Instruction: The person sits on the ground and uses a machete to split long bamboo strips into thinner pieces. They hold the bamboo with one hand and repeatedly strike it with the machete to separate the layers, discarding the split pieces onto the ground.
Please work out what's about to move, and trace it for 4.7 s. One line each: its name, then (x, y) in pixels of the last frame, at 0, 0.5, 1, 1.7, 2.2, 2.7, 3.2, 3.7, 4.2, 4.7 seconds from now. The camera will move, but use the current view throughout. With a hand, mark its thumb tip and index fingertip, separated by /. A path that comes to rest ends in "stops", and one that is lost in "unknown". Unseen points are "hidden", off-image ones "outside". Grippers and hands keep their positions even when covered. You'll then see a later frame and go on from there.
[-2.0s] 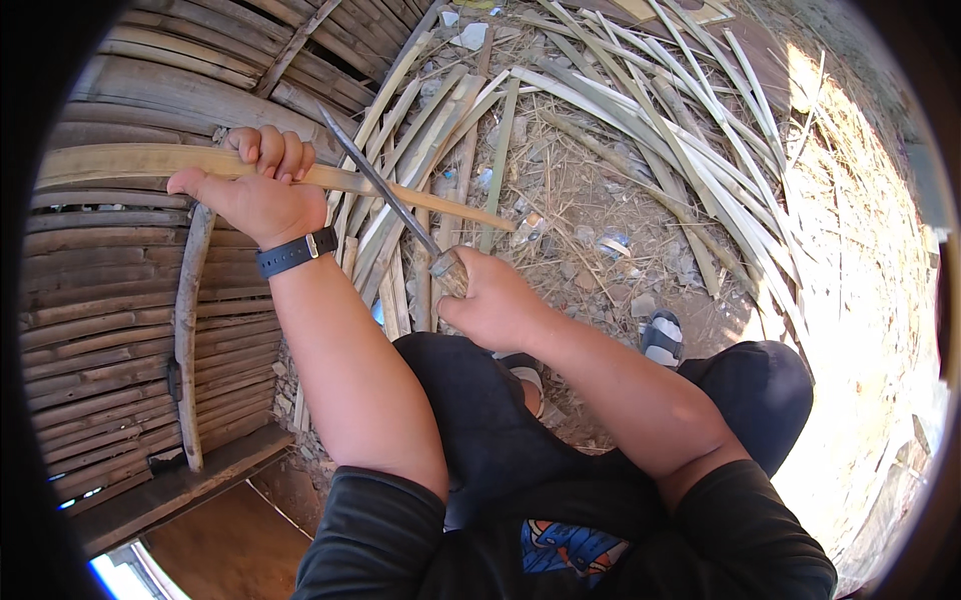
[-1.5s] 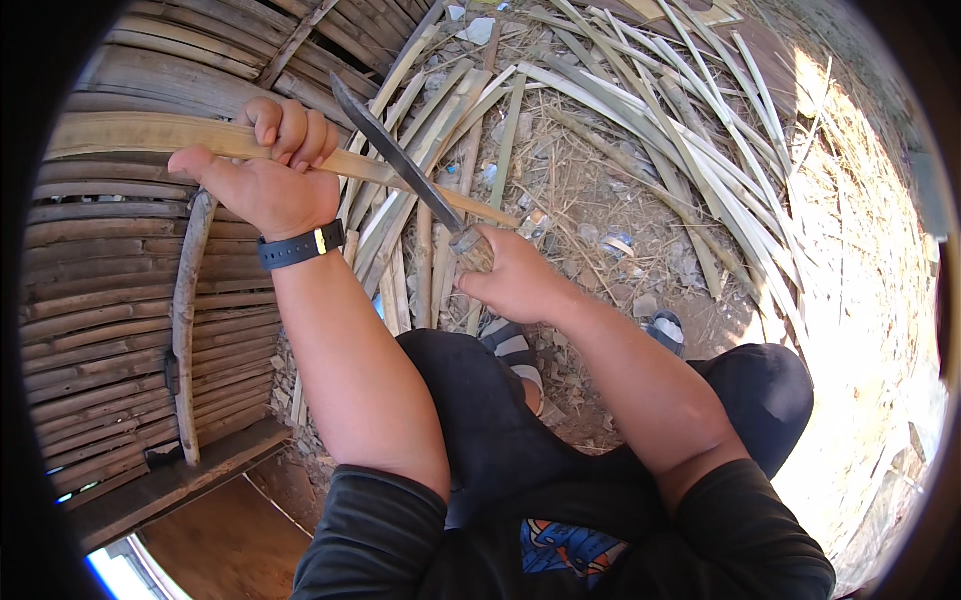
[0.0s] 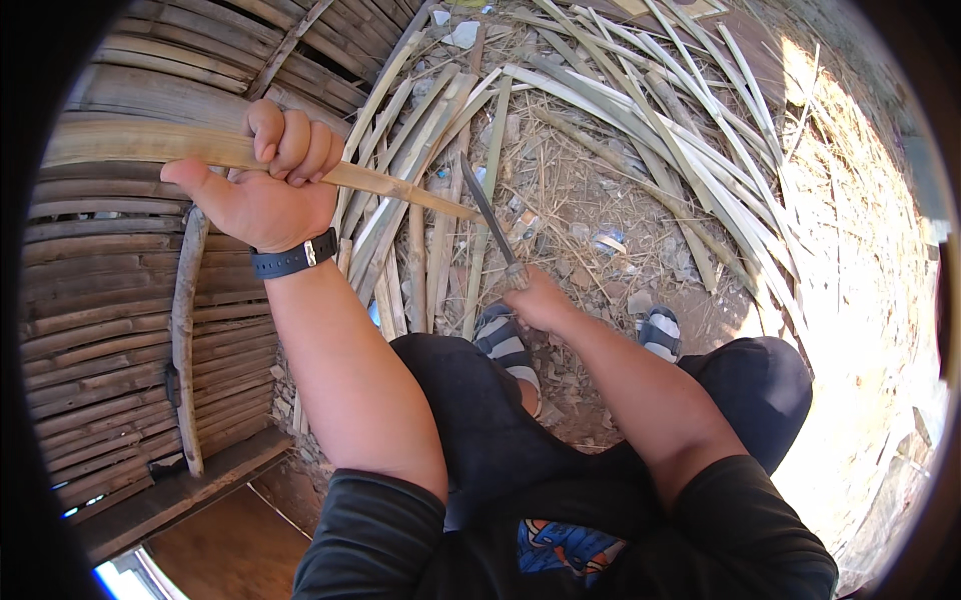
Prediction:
machete with wooden handle: (491, 220) (509, 232) (496, 234) (421, 211) (434, 213) (409, 151) (518, 115) (570, 97) (481, 149) (479, 125)
long pale yellow bamboo strip: (338, 172) (354, 169) (340, 176) (348, 179) (347, 179) (309, 186) (305, 191) (304, 193) (311, 184) (303, 174)
left hand: (153, 189)/(262, 153) (157, 186)/(269, 150) (149, 195)/(251, 155) (148, 193)/(249, 151) (149, 194)/(246, 155) (74, 373)/(104, 319) (77, 439)/(94, 406) (75, 435)/(91, 402) (75, 406)/(94, 359) (77, 387)/(96, 341)
right hand: (498, 294)/(502, 280) (511, 300)/(513, 291) (505, 301)/(512, 288) (461, 303)/(471, 278) (468, 302)/(478, 279) (487, 252)/(497, 210) (598, 211)/(600, 163) (628, 193)/(635, 165) (575, 227)/(576, 185) (564, 222)/(576, 188)

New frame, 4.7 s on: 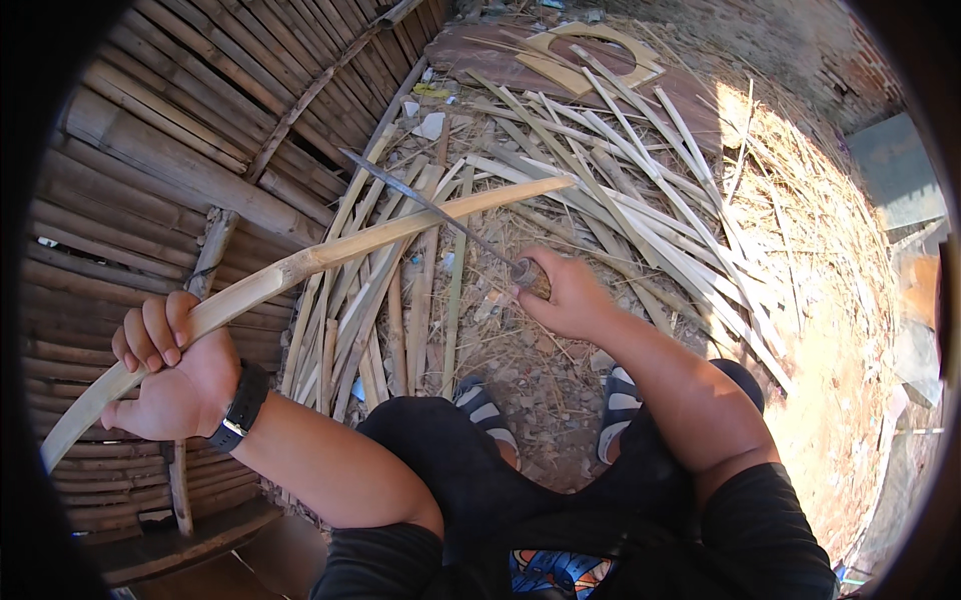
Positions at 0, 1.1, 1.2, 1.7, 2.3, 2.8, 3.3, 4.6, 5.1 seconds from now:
machete with wooden handle: (447, 219) (513, 195) (549, 197) (547, 187) (559, 181) (496, 204) (446, 243) (455, 260) (471, 269)
long pale yellow bamboo strip: (315, 258) (315, 269) (317, 266) (314, 261) (318, 284) (317, 280) (305, 244) (306, 288) (316, 281)
left hand: (98, 404)/(134, 365) (97, 443)/(120, 407) (101, 440)/(122, 401) (96, 456)/(119, 421) (97, 500)/(126, 468) (96, 415)/(155, 366) (177, 284)/(276, 247) (115, 369)/(167, 323) (113, 341)/(168, 298)
right hand: (518, 294)/(527, 265) (543, 275)/(554, 254) (560, 264)/(576, 246) (576, 265)/(582, 240) (594, 253)/(599, 235) (549, 285)/(552, 256) (515, 319)/(508, 287) (494, 348)/(503, 330) (502, 346)/(510, 324)

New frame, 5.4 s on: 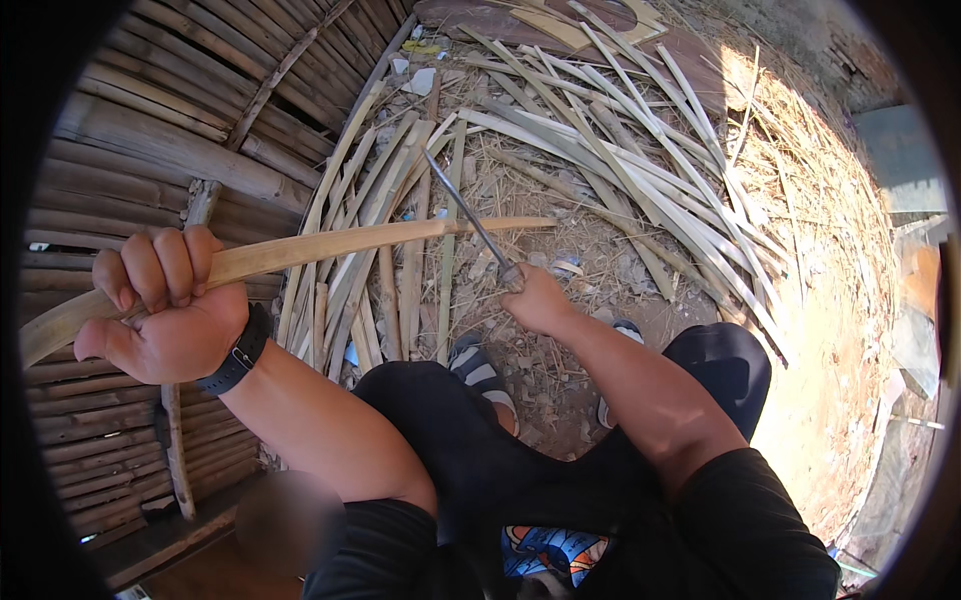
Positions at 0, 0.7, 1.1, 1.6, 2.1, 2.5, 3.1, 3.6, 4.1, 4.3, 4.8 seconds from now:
machete with wooden handle: (473, 222) (500, 218) (447, 147) (613, 68) (649, 105) (630, 196) (617, 190) stops
long pale yellow bamboo strip: (308, 247) (312, 247) (312, 246) (480, 70) (569, 145) hidden hidden hidden hidden hidden hidden
short thick brown bamboo piece: (389, 303) (389, 303) (389, 303) (389, 303) (389, 303) (389, 303) (389, 303) (363, 340) (392, 366) (403, 363) (410, 364)
left hand: (78, 374)/(129, 304) (83, 351)/(127, 297) (81, 331)/(122, 293) (109, 278)/(143, 221) (71, 346)/(78, 278) (280, 277)/(285, 269) (433, 402)/(418, 398) (362, 407)/(342, 398) (456, 411)/(450, 405) (475, 422)/(472, 415) (491, 424)/(491, 417)
right hand: (505, 298)/(514, 279) (521, 289)/(529, 275) (499, 252)/(502, 214) (635, 187)/(650, 178) (703, 216)/(702, 185) (688, 264)/(690, 249) (672, 252)/(673, 241) stops

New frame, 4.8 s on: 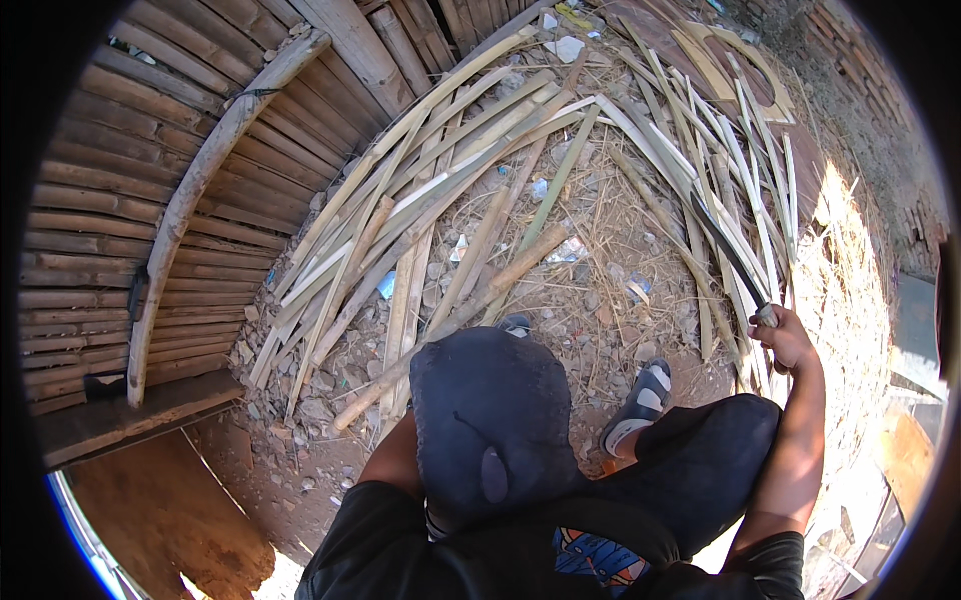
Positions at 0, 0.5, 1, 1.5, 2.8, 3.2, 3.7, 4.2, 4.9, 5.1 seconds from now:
short thick brown bamboo piece: (455, 321) (452, 323) (429, 293) (414, 276) (513, 295) (513, 295) (513, 295) (513, 295) (525, 301) (507, 300)
long tan bamboo strip: hidden hidden hidden (426, 215) (402, 241) (426, 322) (375, 311) (383, 303) (373, 380) (344, 373)
long white-edged bamboo strip: (435, 181) (435, 181) (435, 181) (435, 181) (435, 181) (435, 181) (435, 181) (457, 153) (490, 157) (490, 157)
left hand: (507, 411)/(505, 402) (469, 375)/(452, 365) (412, 328)/(396, 311) (385, 290)/(373, 272) (340, 318)/(339, 324) (329, 374)/(328, 378) (278, 392)/(273, 389) (277, 405)/(273, 393) (243, 450)/(237, 450) (218, 454)/(214, 449)

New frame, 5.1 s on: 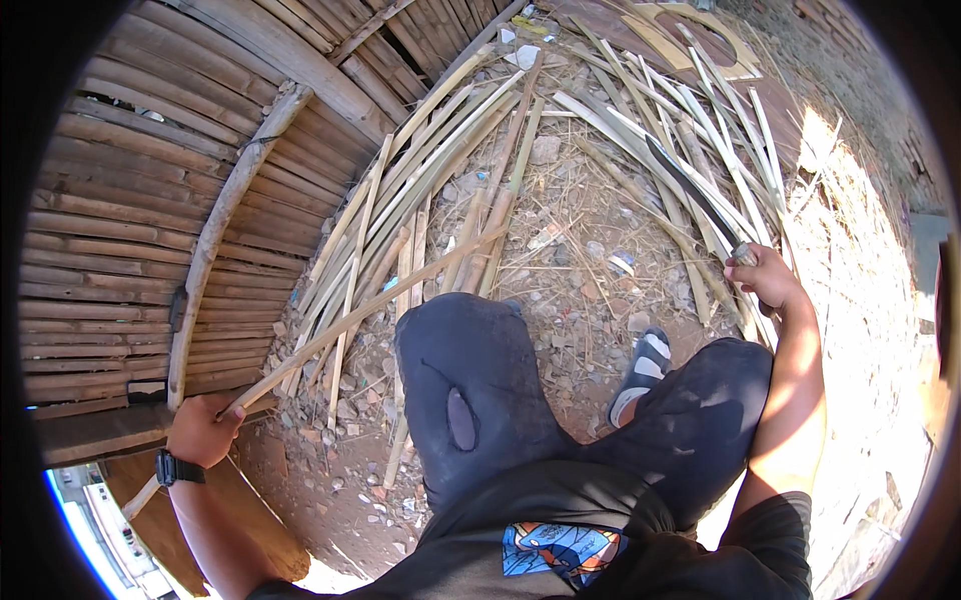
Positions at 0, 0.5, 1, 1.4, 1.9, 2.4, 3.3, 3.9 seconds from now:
machete with wooden handle: (701, 199) (701, 197) (700, 199) (694, 181) (494, 136) (541, 106) (597, 88) (447, 188)
long tan bamboo strip: (333, 331) (338, 357) (279, 339) (301, 268) (436, 255) (415, 223) (395, 195) (366, 187)
left hand: (239, 411)/(237, 410) (265, 420)/(259, 423) (202, 420)/(198, 430) (200, 367)/(203, 384) (343, 283)/(320, 291) unknown
right hand: (729, 273)/(735, 267) (730, 273)/(733, 267) (730, 274)/(736, 266) (722, 264)/(724, 252) (541, 247)/(535, 212) (547, 221)/(554, 205) (602, 194)/(617, 185) (514, 282)/(525, 249)

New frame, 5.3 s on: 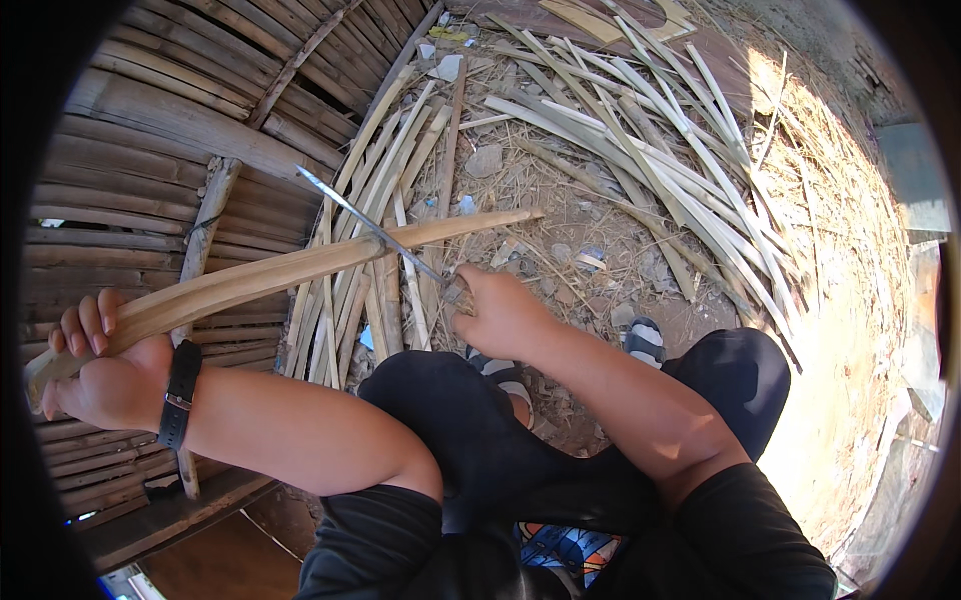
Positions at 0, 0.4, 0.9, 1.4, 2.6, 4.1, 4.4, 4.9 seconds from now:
machete with wooden handle: (384, 237) (484, 219) (455, 227) (483, 223) (366, 243) (465, 213) (410, 231) (477, 215)
long tan bamboo strip: (308, 264) (318, 259) (323, 258) (323, 258) (315, 268) (328, 293) (331, 287) (332, 278)
right hand: (462, 321)/(463, 284) (512, 287)/(520, 267) (492, 303)/(500, 273) (514, 294)/(519, 269) (483, 310)/(476, 268) (514, 300)/(517, 264) (476, 321)/(473, 280) (507, 298)/(515, 269)

